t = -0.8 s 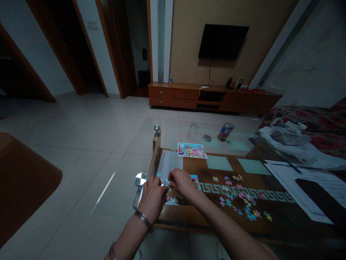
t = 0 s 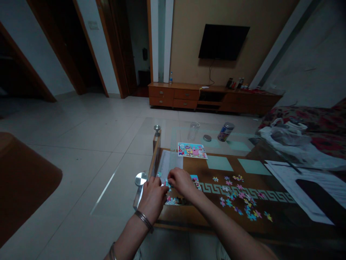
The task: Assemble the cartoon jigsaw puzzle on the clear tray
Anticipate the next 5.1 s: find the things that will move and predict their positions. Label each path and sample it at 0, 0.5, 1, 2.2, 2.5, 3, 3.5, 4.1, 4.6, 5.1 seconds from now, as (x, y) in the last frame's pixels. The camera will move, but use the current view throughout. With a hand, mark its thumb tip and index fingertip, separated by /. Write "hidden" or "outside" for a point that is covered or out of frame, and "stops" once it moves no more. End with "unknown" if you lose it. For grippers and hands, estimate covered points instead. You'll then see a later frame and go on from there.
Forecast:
left hand: (165, 197)/(170, 192) (165, 195)/(169, 192) (163, 192)/(167, 189) (162, 191)/(165, 187) (162, 191)/(165, 187) (163, 192)/(165, 187) (163, 191)/(165, 186) (158, 175)/(162, 173) (158, 175)/(161, 174) (164, 172)/(166, 171)
right hand: (171, 179)/(170, 181) (169, 180)/(168, 181) (181, 171)/(178, 172) (199, 191)/(196, 187) (192, 190)/(189, 188) (185, 189)/(183, 191) (187, 189)/(185, 189) (185, 185)/(181, 184) (187, 180)/(184, 181) (184, 180)/(181, 181)

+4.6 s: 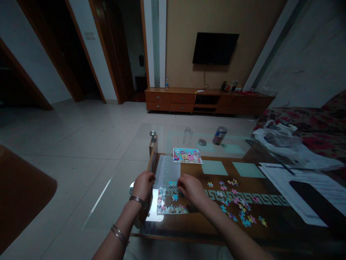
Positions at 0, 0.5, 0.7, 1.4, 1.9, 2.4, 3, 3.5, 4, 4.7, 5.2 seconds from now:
light blue edge puzzle piece: (154, 178) (159, 179) (165, 181) (163, 183) (162, 186) (162, 187) (164, 188) (164, 188) (164, 188) (164, 188) hidden
blue puzzle piece: (175, 196) (175, 196) (175, 196) (175, 196) (175, 196) (175, 196) (175, 196) (175, 196) (175, 196) (175, 195) (169, 183)
left hand: (153, 182)/(156, 181) (159, 179)/(161, 178) (163, 179)/(165, 179) (160, 203)/(165, 199) (167, 209)/(170, 205) (165, 210)/(168, 205) (153, 201)/(158, 191) (157, 211)/(166, 192) stops
right hand: (181, 187)/(179, 188) (178, 187)/(175, 188) (174, 183)/(170, 183) (163, 180)/(162, 181) (163, 182)/(160, 183) (163, 181)/(161, 181) (183, 177)/(180, 178) (193, 180)/(190, 182) (193, 185)/(190, 185) (180, 198)/(175, 195) (171, 181)/(168, 183)

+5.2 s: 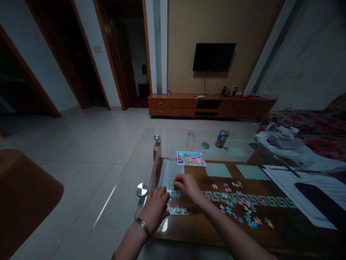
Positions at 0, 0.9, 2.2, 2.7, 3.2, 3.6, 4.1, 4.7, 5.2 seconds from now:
blue puzzle piece: (175, 183) (170, 185) (172, 183) (166, 180) (164, 184) (167, 182) (169, 186) (169, 188) (169, 190)
left hand: (165, 212)/(171, 195) (167, 213)/(171, 196) (166, 214)/(171, 195) (164, 186)/(165, 185) (165, 181)/(160, 182) (166, 180)/(162, 180) (163, 199)/(168, 198) stops
right hand: (176, 183)/(173, 184) (172, 184)/(169, 183) (174, 179)/(170, 180) (165, 185)/(163, 180) (166, 186)/(163, 184) (169, 185)/(167, 181) (173, 187)/(170, 184) unknown

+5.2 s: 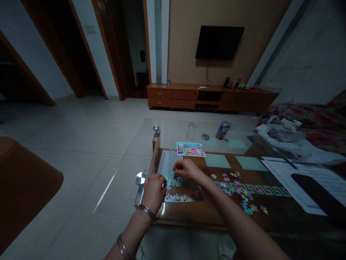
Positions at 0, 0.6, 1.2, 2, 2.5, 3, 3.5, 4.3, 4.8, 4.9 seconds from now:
left hand: (163, 187)/(167, 186) (164, 186)/(167, 186) (164, 186)/(167, 185) (165, 179)/(168, 177) (164, 185)/(168, 182) (165, 188)/(170, 188) stops
right hand: (178, 174)/(173, 173) (197, 188)/(195, 183) (190, 183)/(187, 183) (174, 174)/(172, 175) (173, 172)/(170, 172) (172, 173)/(170, 172) stops

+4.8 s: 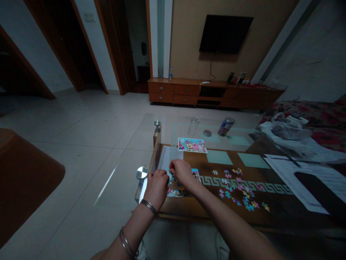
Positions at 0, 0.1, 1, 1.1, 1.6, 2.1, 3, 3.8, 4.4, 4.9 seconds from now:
blue puzzle piece: (179, 184) (179, 184) (179, 184) (179, 184) (179, 182) (177, 172) (173, 170) stops
right hand: (172, 170)/(171, 169) (172, 170)/(171, 169) (195, 180)/(190, 178) (193, 181)/(188, 178) (182, 186)/(180, 183) (180, 172)/(176, 171) (175, 168)/(173, 168) (175, 172)/(172, 167) (174, 172)/(173, 168) (173, 169)/(172, 169)

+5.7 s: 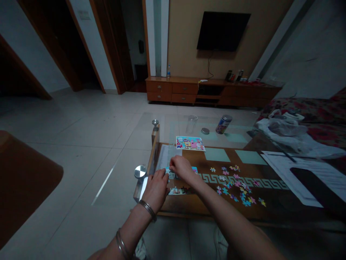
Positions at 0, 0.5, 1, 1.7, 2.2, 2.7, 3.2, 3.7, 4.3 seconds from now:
left hand: (166, 188)/(169, 177) (171, 186)/(171, 171) (173, 186)/(173, 172) (172, 187)/(172, 172) (172, 187)/(173, 172) (167, 181)/(168, 169) (164, 181)/(167, 172) (168, 175)/(170, 171) (168, 171)/(169, 170)
right hand: (171, 167)/(171, 167) (176, 169)/(175, 164) (177, 172)/(175, 167) (176, 171)/(175, 167) (177, 171)/(175, 166) (198, 164)/(195, 163) (189, 169)/(187, 167) (175, 171)/(174, 168) (175, 171)/(174, 168)

